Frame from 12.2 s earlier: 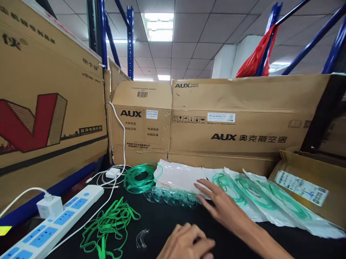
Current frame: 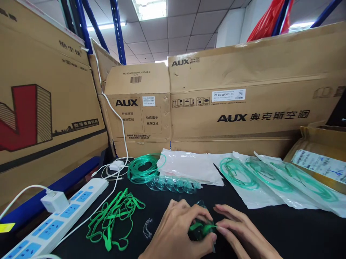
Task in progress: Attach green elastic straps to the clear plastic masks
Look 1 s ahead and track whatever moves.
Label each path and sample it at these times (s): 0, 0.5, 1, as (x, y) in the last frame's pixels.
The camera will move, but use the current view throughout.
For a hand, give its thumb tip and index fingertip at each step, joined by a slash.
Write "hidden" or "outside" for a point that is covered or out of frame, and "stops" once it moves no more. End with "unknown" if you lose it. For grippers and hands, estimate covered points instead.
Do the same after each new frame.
clear plastic mask: (201, 224) (191, 222) (217, 216)
green elastic strap: (202, 228) (214, 215) (187, 234)
left hand: (208, 238)/(211, 222) (196, 224)/(200, 212) (182, 201)/(186, 194)

